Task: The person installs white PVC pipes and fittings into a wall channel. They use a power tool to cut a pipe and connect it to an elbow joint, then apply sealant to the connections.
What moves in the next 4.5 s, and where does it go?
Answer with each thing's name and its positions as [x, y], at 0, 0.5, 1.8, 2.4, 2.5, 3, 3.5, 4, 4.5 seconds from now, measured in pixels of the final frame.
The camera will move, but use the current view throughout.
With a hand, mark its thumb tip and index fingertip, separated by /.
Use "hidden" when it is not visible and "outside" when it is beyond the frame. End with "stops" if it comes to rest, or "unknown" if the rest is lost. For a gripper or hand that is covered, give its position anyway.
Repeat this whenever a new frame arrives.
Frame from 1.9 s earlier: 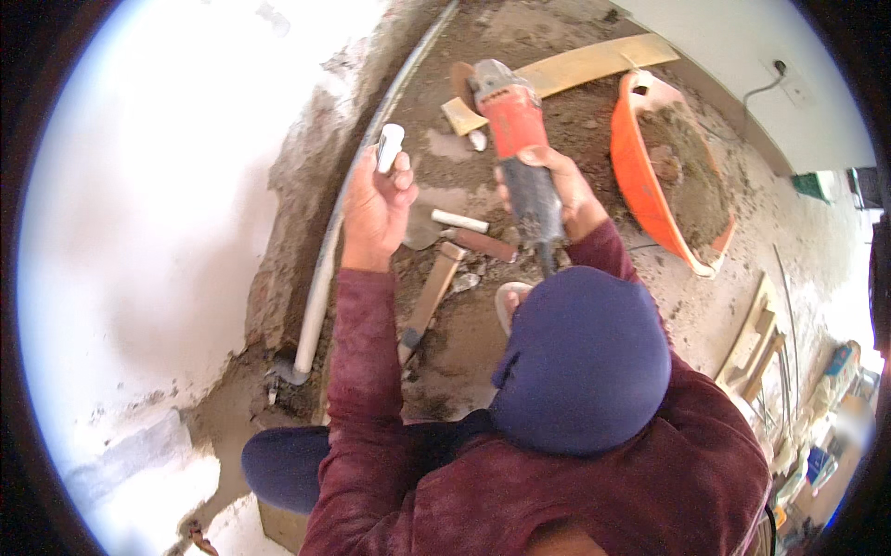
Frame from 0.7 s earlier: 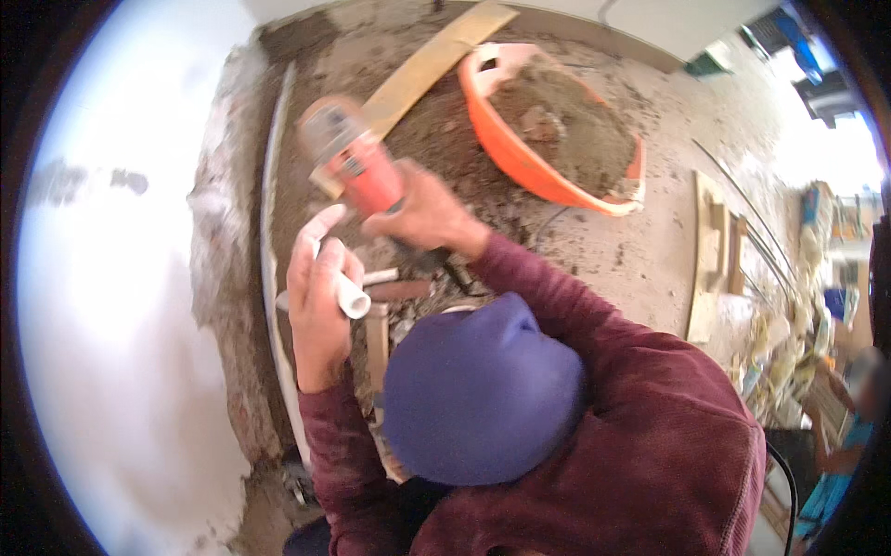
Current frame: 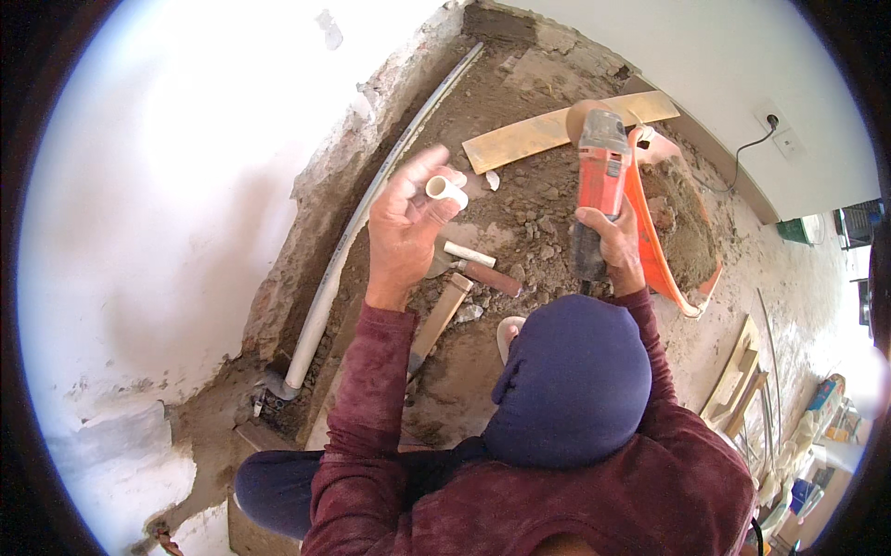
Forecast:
orange angle grinder: [599, 185] [552, 181] [615, 325] [620, 321] [629, 318] hidden hidden hidden hidden
short white PVC pipe piece with printed label: [445, 193] [491, 242] hidden [381, 292] [382, 279] [323, 285] [313, 279] [259, 351] [228, 399]
left hand: [459, 203]/[436, 155] [515, 238]/[508, 218] [438, 349]/[438, 339] [397, 296]/[390, 293] [382, 268]/[388, 260] [310, 279]/[315, 270] [306, 293]/[292, 293] [119, 347]/[130, 352] [232, 476]/[220, 463]
right hand: [583, 210]/[591, 190] [534, 217]/[559, 196] [618, 349]/[632, 323] [614, 342]/[630, 316] [627, 340]/[640, 313] [638, 335]/[644, 320] [673, 310]/[673, 302] [149, 383]/[175, 347] [235, 386]/[222, 379]

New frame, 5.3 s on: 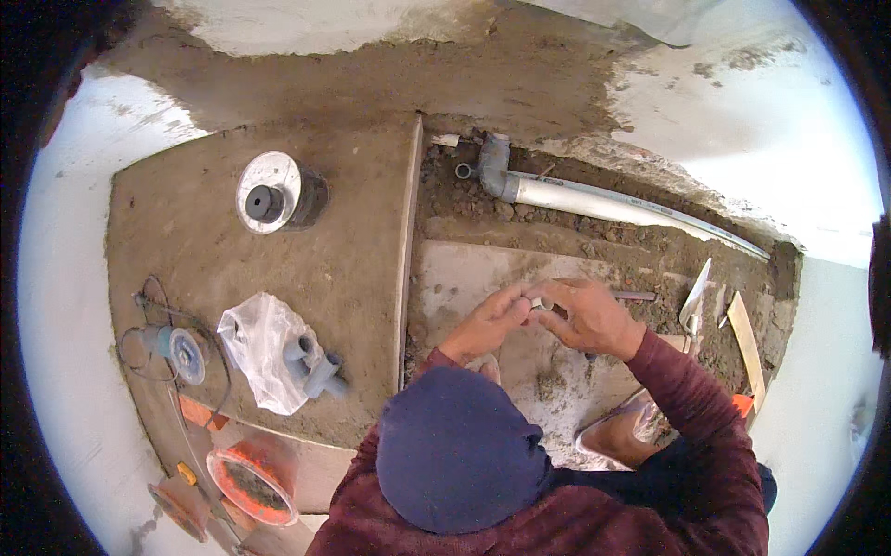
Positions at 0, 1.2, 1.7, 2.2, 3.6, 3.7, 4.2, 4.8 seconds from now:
short white PVC pipe piece with printed label: [536, 303] [523, 374] [520, 383] [521, 380] [490, 340] [473, 344] [442, 309] [242, 293]
left hand: [527, 301]/[540, 293] [521, 373]/[533, 368] [519, 381]/[528, 381] [518, 378]/[529, 379] [480, 344]/[491, 344] [464, 348]/[472, 346] [327, 342]/[310, 292] [269, 273]/[251, 277]
right hand: [539, 320]/[532, 291] [457, 187]/[460, 179] [452, 140]/[456, 132] [468, 149]/[467, 148] [522, 336]/[495, 308] [506, 363]/[473, 332] [446, 313]/[449, 294] [278, 204]/[291, 185]

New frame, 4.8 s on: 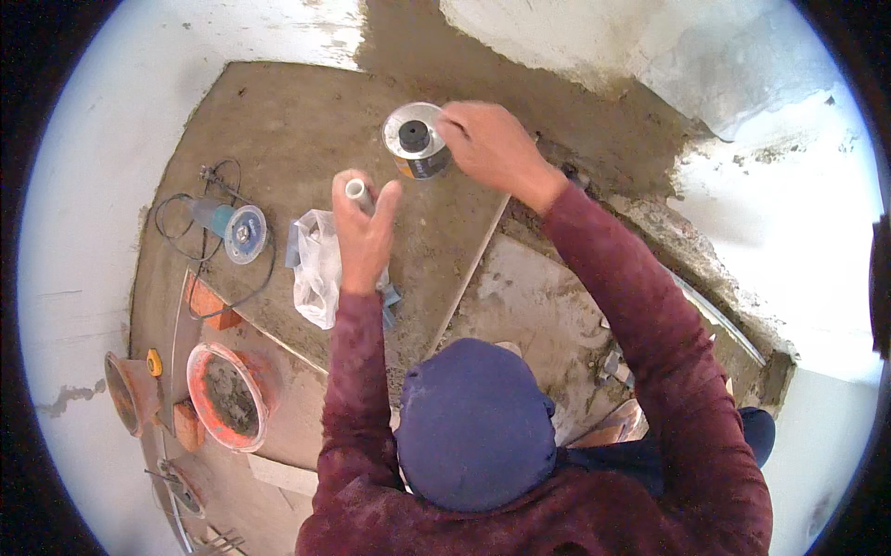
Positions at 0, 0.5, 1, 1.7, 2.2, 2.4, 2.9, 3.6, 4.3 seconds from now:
short white PVC pipe piece with printed label: [359, 195] [385, 158] [383, 154] [496, 230] [522, 293] [523, 292] [516, 293] [501, 374] [506, 377]
metal can of PVC glue: [419, 140] [408, 142] [405, 144] [539, 220] [559, 284] stops
black glue cap with applicator brush: [414, 135] [416, 138] [413, 136] [558, 226] [571, 288] [578, 291] [605, 282] [596, 228] [560, 199]
left hand: [396, 189]/[372, 187] [440, 160]/[390, 138] [441, 162]/[390, 135] [554, 260]/[510, 212] [554, 317]/[531, 285] [557, 315]/[534, 281] [547, 317]/[525, 284] [526, 369]/[506, 340] [523, 376]/[511, 360]
right hand: [436, 141]/[445, 136] [412, 148]/[413, 130] [415, 148]/[410, 131] [555, 239]/[540, 213] [570, 308]/[563, 290] [582, 305]/[578, 282] [610, 292]/[610, 273] [607, 232]/[603, 224] [562, 209]/[560, 188]

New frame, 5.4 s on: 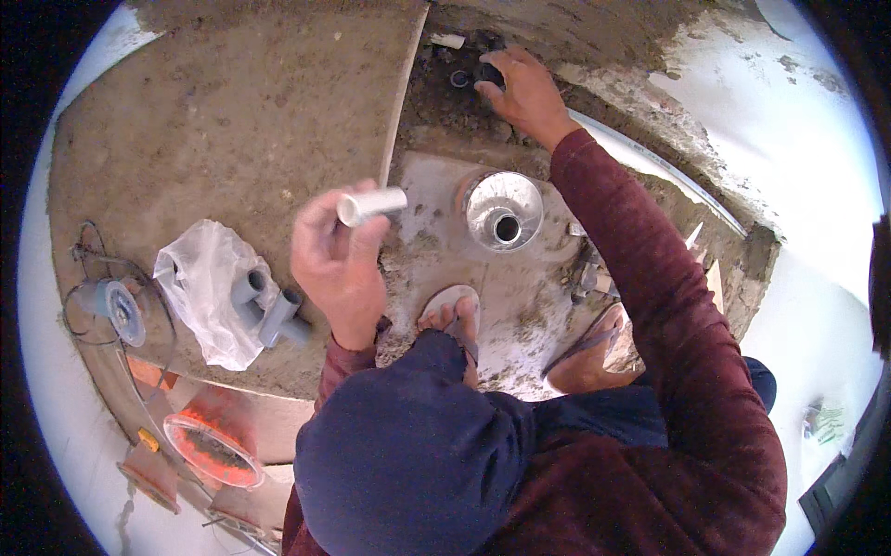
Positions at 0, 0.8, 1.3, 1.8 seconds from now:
short white PVC pipe piece with printed label: [372, 206] [391, 121] [443, 132] [438, 142]
black glue cap with applicator brush: [487, 76] [576, 110] [587, 131] [602, 132]
left hand: [376, 217]/[348, 193] [371, 128]/[370, 111] [422, 142]/[418, 105] [410, 155]/[414, 109]
right hand: [482, 83]/[487, 57] [607, 120]/[588, 91] [613, 150]/[595, 104] [638, 153]/[613, 104]

